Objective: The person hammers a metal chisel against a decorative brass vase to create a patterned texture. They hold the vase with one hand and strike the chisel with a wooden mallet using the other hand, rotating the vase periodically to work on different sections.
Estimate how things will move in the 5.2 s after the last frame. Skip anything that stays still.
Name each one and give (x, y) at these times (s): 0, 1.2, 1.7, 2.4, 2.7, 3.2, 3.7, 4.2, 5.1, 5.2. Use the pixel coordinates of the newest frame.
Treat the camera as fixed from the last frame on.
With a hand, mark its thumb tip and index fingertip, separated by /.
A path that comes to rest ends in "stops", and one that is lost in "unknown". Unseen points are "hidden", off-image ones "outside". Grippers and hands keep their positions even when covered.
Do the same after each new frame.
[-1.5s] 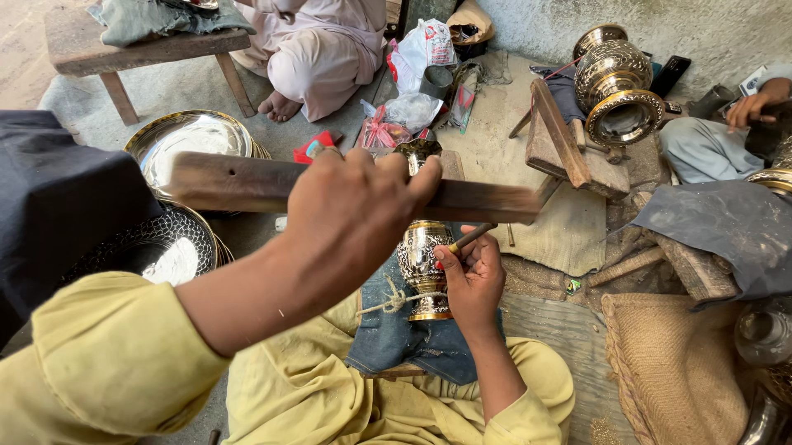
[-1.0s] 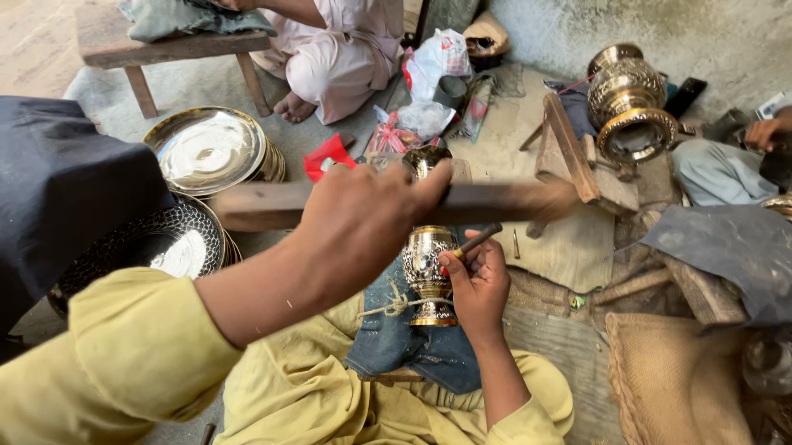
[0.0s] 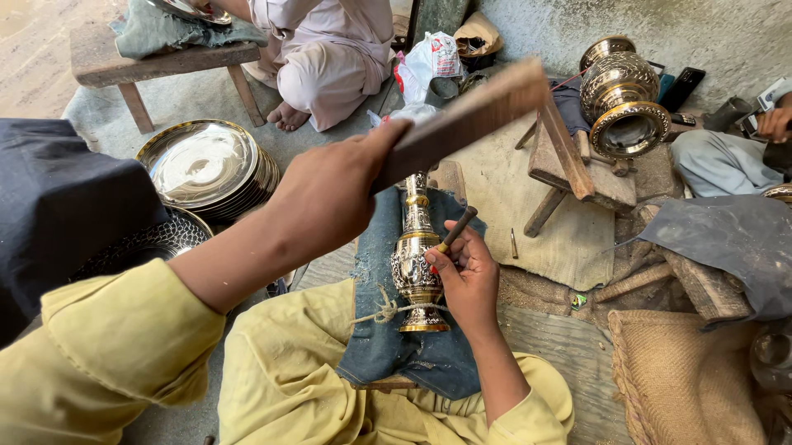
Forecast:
wooden mallet bar: (394, 158) (443, 332) (329, 292) (317, 302) (327, 279) (341, 255) (332, 278) (344, 260) (335, 317) (341, 331)
metal chisel: (453, 232) (500, 253) (456, 237) (430, 240) (435, 244) (433, 236) (435, 240) (435, 235) (432, 283) (432, 289)
left hand: (370, 179)/(410, 132) (445, 334)/(465, 314) (372, 320)/(350, 292) (315, 299)/(339, 242) (331, 281)/(338, 217) (336, 286)/(334, 211) (338, 289)/(347, 223) (328, 296)/(343, 230) (328, 317)/(335, 286) (331, 317)/(335, 294)
right hand: (429, 253)/(445, 226) (472, 253)/(494, 246) (443, 261)/(444, 231) (437, 261)/(419, 237) (434, 257)/(425, 238) (440, 255)/(426, 225) (436, 255)/(430, 231) (440, 252)/(425, 232) (445, 276)/(430, 272) (446, 279)/(427, 276)

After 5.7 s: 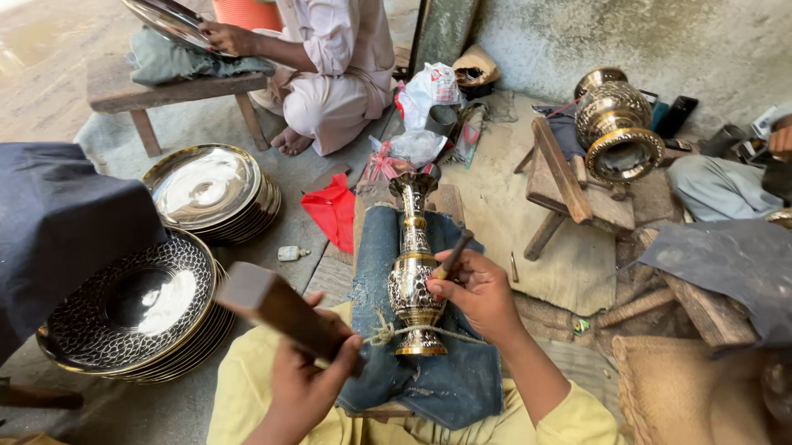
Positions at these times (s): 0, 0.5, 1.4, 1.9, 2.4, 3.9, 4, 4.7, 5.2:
wooden mallet bar: (291, 319) (296, 297) (315, 252) (298, 277) (319, 272) (343, 268) (339, 273) (314, 222) (300, 233)
metal chisel: (450, 258) (424, 269) (429, 265) (426, 267) (427, 268) (437, 262) stops
left hand: (357, 343)/(337, 313) (295, 299)/(328, 254) (300, 285)/(315, 218) (302, 283)/(325, 223) (310, 294)/(322, 231) (348, 325)/(343, 289) (323, 299)/(331, 255) (304, 240)/(325, 192) (299, 241)/(329, 202)
right hand: (436, 285)/(438, 257) (417, 293)/(413, 261) (420, 291)/(419, 260) (419, 289)/(419, 253) (419, 292)/(415, 260) (421, 285)/(430, 255) stops

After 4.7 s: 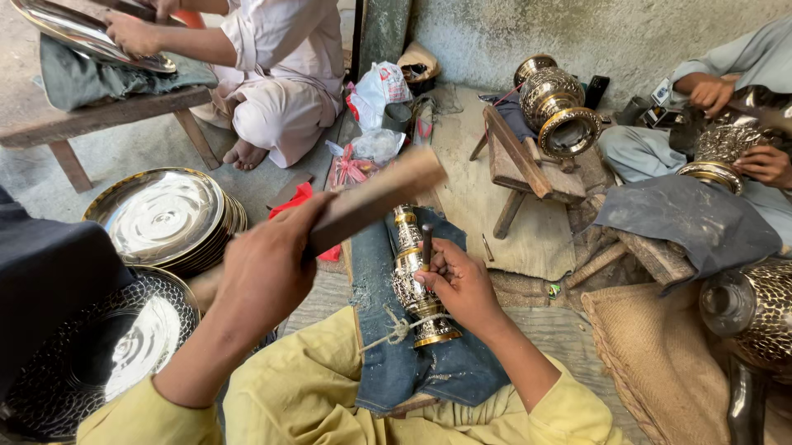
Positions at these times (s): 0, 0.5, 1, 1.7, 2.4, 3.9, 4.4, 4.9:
wooden mallet bar: (319, 230) (305, 243) (311, 248) (311, 247) (321, 299) (316, 253) (347, 207) (352, 201)
metal chisel: (427, 250) (428, 247) (429, 247) (429, 255) (420, 259) (443, 247) stops
left hand: (311, 249)/(326, 199) (305, 252)/(329, 209) (309, 261)/(332, 208) (304, 277)/(309, 217) (317, 339)/(304, 296) (333, 247)/(364, 218) (350, 204)/(390, 172) (355, 203)/(397, 160)
right hand: (418, 276)/(420, 245) (417, 273)/(420, 242) (419, 273)/(421, 239) (419, 280)/(420, 252) (416, 274)/(414, 260) (425, 269)/(435, 237) stops

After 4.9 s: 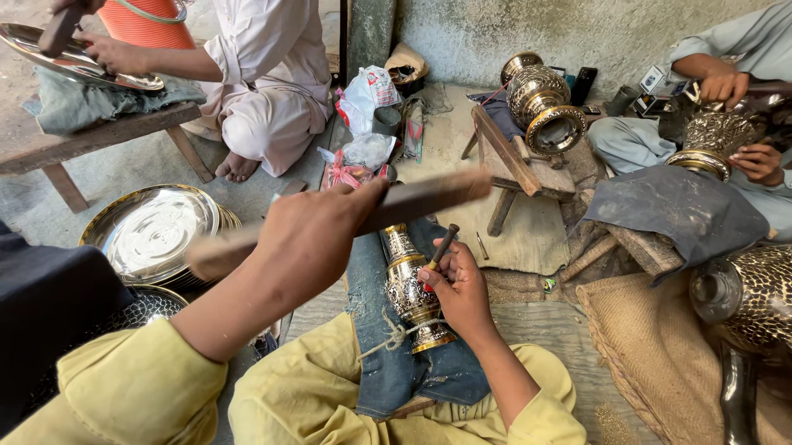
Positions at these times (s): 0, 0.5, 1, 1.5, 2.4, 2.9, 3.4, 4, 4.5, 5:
wooden mallet bar: (340, 220) (319, 235) (338, 226) (310, 244) (310, 295) (376, 266) (393, 197) (372, 203) (360, 217) (362, 216)
metal chisel: (441, 250) (440, 250) (441, 249) (438, 253) (414, 258) (451, 253) (449, 250) stops
left hand: (343, 222)/(383, 176) (340, 230)/(363, 202) (334, 232)/(369, 188) (333, 240)/(355, 210) (304, 302)/(313, 259) (365, 294)/(377, 242) (395, 204)/(401, 196) (391, 206)/(396, 193) (386, 214)/(391, 203) (374, 218)/(385, 198)
right hand: (420, 271)/(433, 244) (421, 270)/(433, 243) (422, 270)/(433, 241) (419, 273)/(429, 243) (412, 282)/(405, 256) (429, 270)/(446, 245) stops

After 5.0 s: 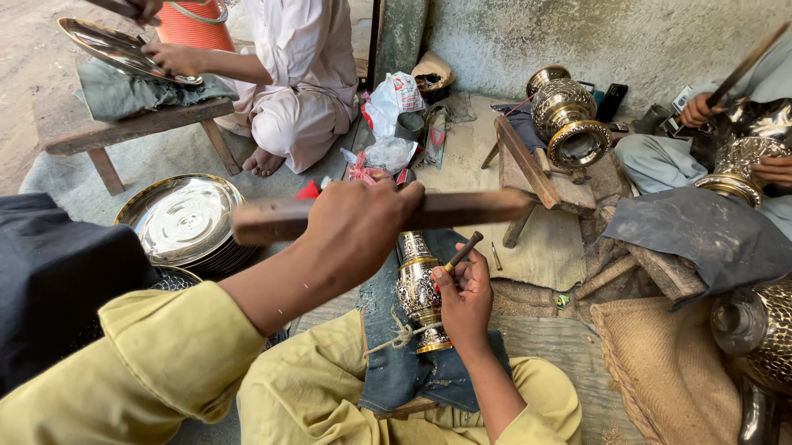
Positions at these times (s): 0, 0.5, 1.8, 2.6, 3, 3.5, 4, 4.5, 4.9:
wooden mallet bar: (381, 214) (371, 211) (465, 202) (460, 211) (460, 211) (429, 211) (466, 215) (372, 205) (389, 289)
metal chisel: (460, 253) (456, 256) (478, 266) (482, 262) (481, 263) (481, 261) (481, 262) (466, 252) (468, 236)
left hand: (393, 217)/(405, 198) (390, 216)/(400, 198) (472, 217)/(476, 206) (482, 225)/(481, 213) (480, 226)/(480, 212) (453, 231)/(455, 206) (474, 222)/(490, 191) (411, 206)/(405, 193) (411, 304)/(397, 264)
right hand: (437, 269)/(458, 247) (432, 273)/(449, 253) (451, 269)/(475, 259) (454, 267)/(473, 260) (452, 268)/(475, 256) (452, 268)/(475, 253) (448, 267)/(466, 262) (442, 266)/(453, 254) (447, 239)/(455, 227)

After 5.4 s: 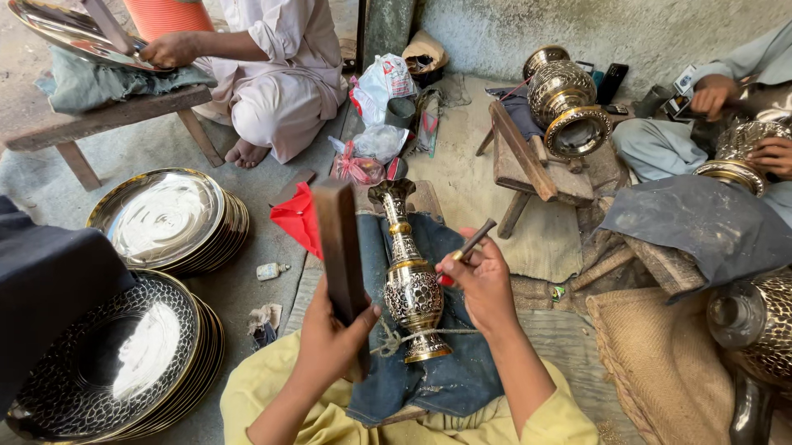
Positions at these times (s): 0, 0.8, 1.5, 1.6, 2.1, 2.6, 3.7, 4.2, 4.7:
wooden mallet bar: (344, 282) (428, 207) (311, 291) (299, 293) (379, 222) (330, 252) (355, 248) (332, 262) (352, 250)
metal chisel: (469, 245) (469, 265) (446, 267) (444, 266) (446, 266) (445, 268) (441, 266) stops
left hand: (378, 315)/(357, 279) (456, 226)/(471, 205) (317, 294)/(345, 251) (316, 289)/(341, 248) (362, 234)/(388, 189) (370, 239)/(391, 199) (352, 251)/(381, 201) (347, 256)/(374, 202) (341, 258)/(373, 210)
right hand: (446, 261)/(458, 232) (441, 273)/(462, 264) (424, 286)/(439, 257) (427, 287)/(440, 256) (422, 284)/(440, 258) (423, 285)/(438, 260) (422, 286)/(432, 259) stops

